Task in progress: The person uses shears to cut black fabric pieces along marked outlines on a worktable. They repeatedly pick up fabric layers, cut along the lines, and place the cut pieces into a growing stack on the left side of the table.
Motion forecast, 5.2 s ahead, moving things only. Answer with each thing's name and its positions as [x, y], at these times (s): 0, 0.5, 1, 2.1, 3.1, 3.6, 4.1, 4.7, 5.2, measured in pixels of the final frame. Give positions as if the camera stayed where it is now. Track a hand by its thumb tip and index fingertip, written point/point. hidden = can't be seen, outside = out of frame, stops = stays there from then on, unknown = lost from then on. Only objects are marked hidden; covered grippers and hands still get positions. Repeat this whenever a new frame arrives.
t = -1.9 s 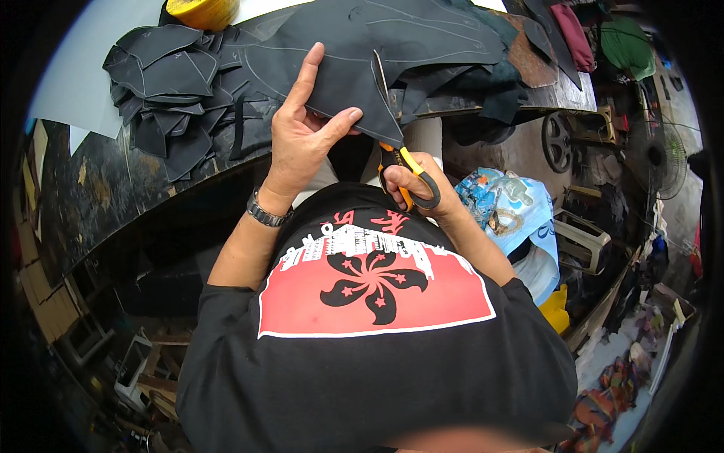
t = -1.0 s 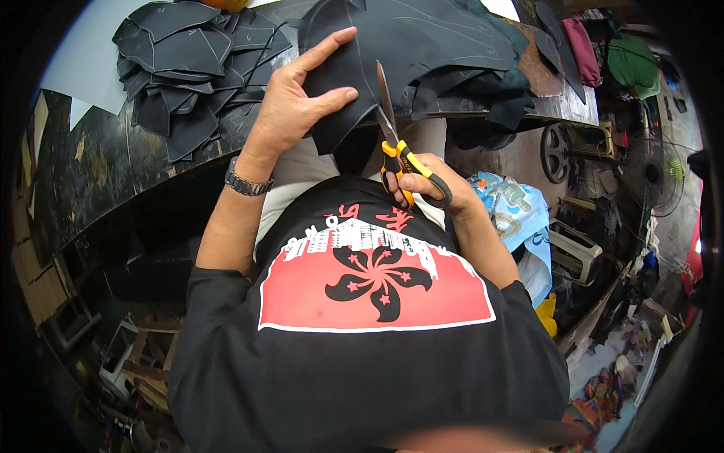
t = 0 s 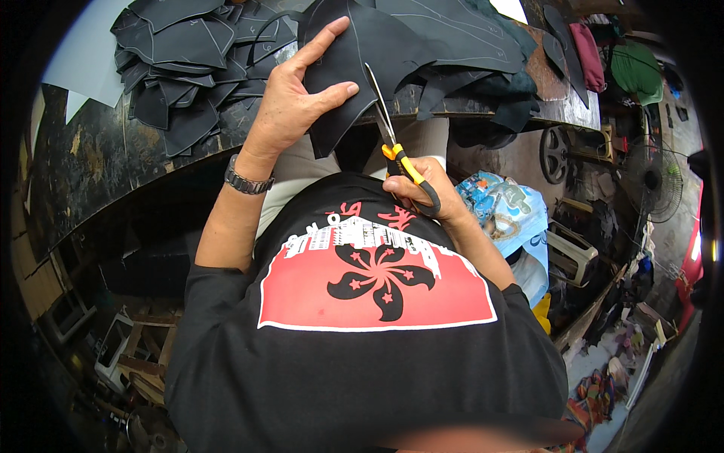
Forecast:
yellow and black shears: [393, 148] [389, 126] [386, 132] [393, 116] [391, 100] [396, 100] [490, 79] [384, 108] [372, 115]
black fabric piece with curved outline: [337, 77] [345, 82] [341, 80] [352, 93] [349, 89] [349, 93] [179, 41] stops
pointed black fabric piece: [390, 48] [403, 50] [394, 49] [400, 53] [404, 55] [408, 57] [392, 60] [305, 22] [294, 28]
black fabric sheet with two long outlines: [458, 37] [445, 21] stops
left hand: [355, 87]/[348, 27] [363, 88]/[350, 25] [351, 78]/[340, 27] [359, 86]/[338, 27] [359, 97]/[343, 33] [353, 100]/[365, 62] [396, 138]/[411, 62] [359, 53]/outside [346, 58]/[323, 3]
right hand: [382, 183]/[396, 192] [381, 156]/[388, 170] [370, 165]/[385, 176] [382, 145]/[386, 162] [374, 131]/[392, 147] [377, 127]/[388, 142] [448, 78]/[447, 74] [366, 142]/[364, 145] [354, 154]/[360, 151]

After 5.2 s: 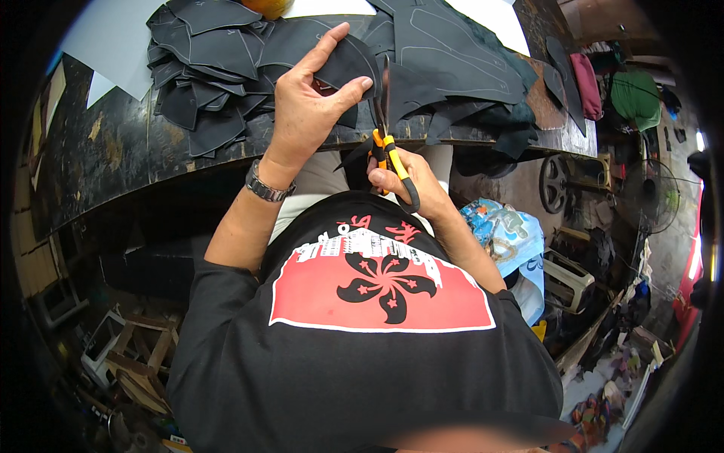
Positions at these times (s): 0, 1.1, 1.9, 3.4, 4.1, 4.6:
pointed black fabric piece: [322, 51] [323, 56] [335, 66] [347, 77] [356, 89] [363, 101]
left hand: [367, 83]/[350, 31] [365, 89]/[354, 30] [359, 84]/[341, 27] [378, 114]/[359, 42] [376, 106]/[357, 38] [384, 120]/[369, 49]
right hand: [366, 173]/[371, 171] [373, 175]/[387, 184] [374, 176]/[385, 185] [383, 172]/[392, 184] [378, 166]/[390, 184] [379, 167]/[385, 182]

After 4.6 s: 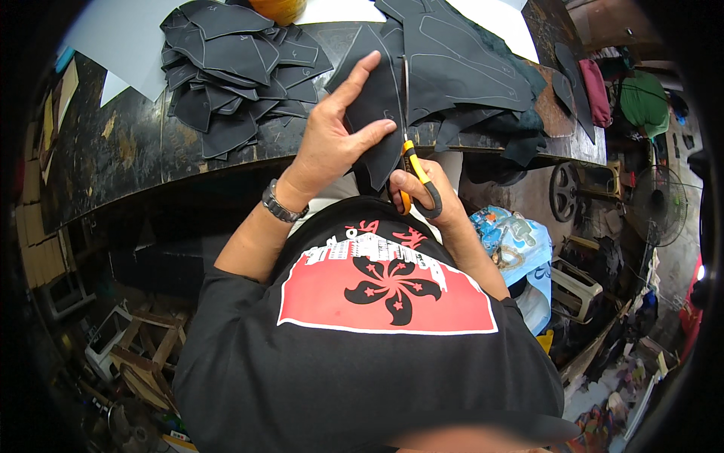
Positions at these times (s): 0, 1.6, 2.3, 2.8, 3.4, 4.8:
yellow and black shears: [407, 145] [411, 145] [412, 141] [414, 139] [411, 141] [500, 124]
pointed black fabric piece: [372, 108] [375, 131] [378, 146] [377, 149] [372, 148] [224, 24]
left hand: [393, 127]/[379, 57] [388, 158]/[385, 89] [388, 178]/[389, 110] [386, 180]/[391, 110] [382, 177]/[385, 107] [396, 98]/[408, 67]
right hand: [388, 172]/[394, 188] [393, 171]/[398, 188] [397, 165]/[397, 180] [400, 163]/[399, 176] [396, 167]/[401, 182] [475, 130]/[465, 141]

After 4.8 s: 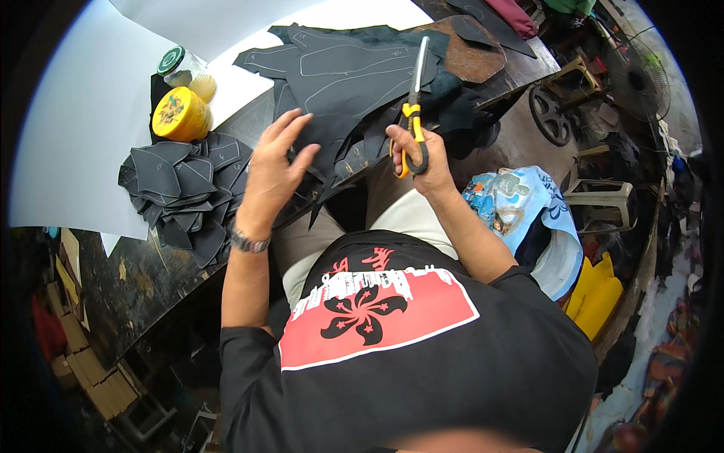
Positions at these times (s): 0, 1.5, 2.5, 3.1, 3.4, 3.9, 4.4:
yellow and black shears: [413, 109] [433, 124] [448, 195] [446, 189] [445, 191] [444, 184] [441, 186]
black fabric sheet with two long outlines: [345, 74] [345, 74] [388, 113] [388, 121] [384, 120] [383, 121] [377, 121]
left hand: [312, 147]/[305, 116] [354, 127]/[353, 108] [423, 138]/[426, 135] [421, 150]/[426, 146] [419, 148]/[425, 144] [416, 148]/[426, 148] [413, 150]/[423, 153]
right hand: [392, 130]/[393, 143] [428, 136]/[427, 154] [437, 219]/[438, 225] [433, 206]/[432, 214] [431, 211]/[434, 221] [431, 203]/[435, 218] [428, 205]/[434, 220]

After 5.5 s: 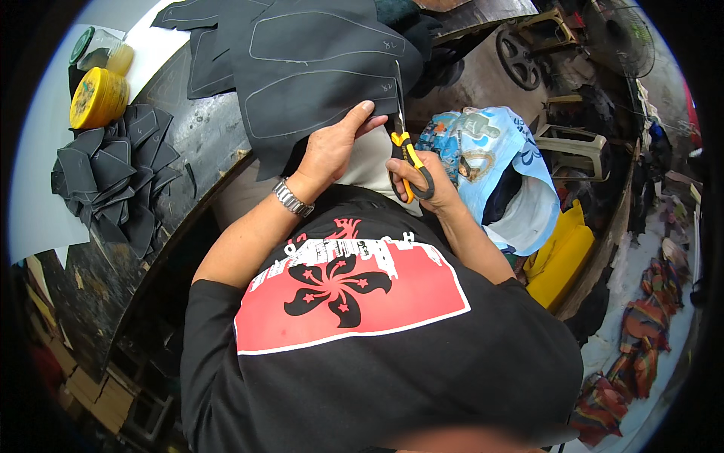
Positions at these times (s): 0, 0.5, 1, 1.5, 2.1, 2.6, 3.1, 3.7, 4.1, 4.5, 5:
yellow and black shears: [402, 137] [406, 134] [373, 155] [345, 151] [346, 150] [354, 158] [344, 151] [346, 145] [349, 152] [348, 140] [355, 150]
black fabric sheet with two long outlines: [322, 66] [330, 72] [271, 76] [241, 83] [247, 86] [248, 88] [257, 90] [265, 89] [272, 92] [281, 97] [281, 99]
left hand: [361, 108]/[371, 107] [369, 118]/[379, 113] [274, 109]/[258, 88] [285, 130]/[257, 86] [292, 134]/[263, 88] [291, 136]/[246, 88] [307, 147]/[262, 92] [288, 126]/[247, 79] [291, 128]/[250, 84] [298, 134]/[256, 87] [294, 132]/[265, 90]
right hand: [389, 160]/[396, 176] [391, 153]/[394, 172] [378, 187]/[390, 197] [349, 185]/[363, 188] [350, 181]/[370, 187] [354, 193]/[377, 197] [344, 181]/[366, 192] [347, 172]/[364, 187] [343, 185]/[361, 195] [346, 172]/[363, 187] [342, 177]/[364, 188]

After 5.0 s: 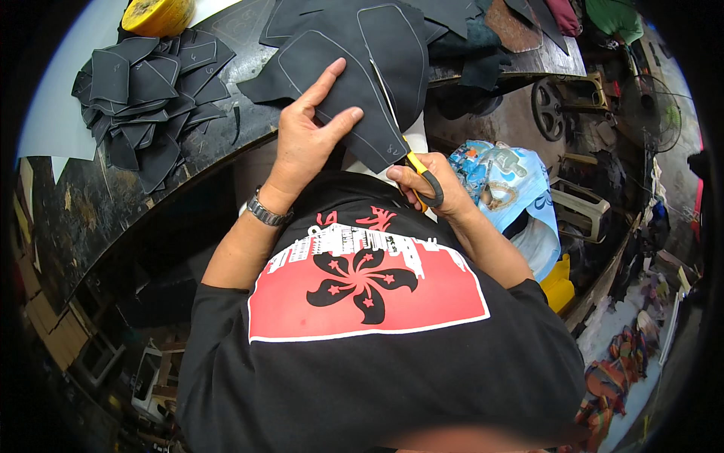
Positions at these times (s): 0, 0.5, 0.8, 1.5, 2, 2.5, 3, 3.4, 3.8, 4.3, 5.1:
yellow and black shears: [406, 149] [396, 123] [396, 127] [391, 112] [387, 94] [388, 103] [375, 81] [376, 89] [368, 73] [377, 64] [396, 87]
black fabric sheet with two long outlines: [358, 77] [356, 76] [353, 71] [342, 63] [338, 62] [331, 65] [318, 64] [321, 61] [309, 68] [319, 78] [287, 87]
left hand: [360, 112]/[343, 63] [353, 106]/[339, 55] [352, 106]/[339, 52] [336, 98]/[335, 42] [334, 83]/[336, 30] [322, 82]/[322, 29] [316, 87]/[318, 28] [316, 76]/[309, 27] [313, 80]/[301, 23] [321, 91]/[318, 29] [280, 96]/[310, 35]
right hand: [387, 171]/[402, 187] [385, 149]/[391, 167] [382, 155]/[395, 171] [385, 140]/[395, 158] [386, 122]/[389, 145] [376, 135]/[394, 150] [366, 111]/[377, 132] [364, 123]/[380, 140] [360, 103]/[372, 125] [372, 94]/[377, 116] [398, 125]/[425, 132]

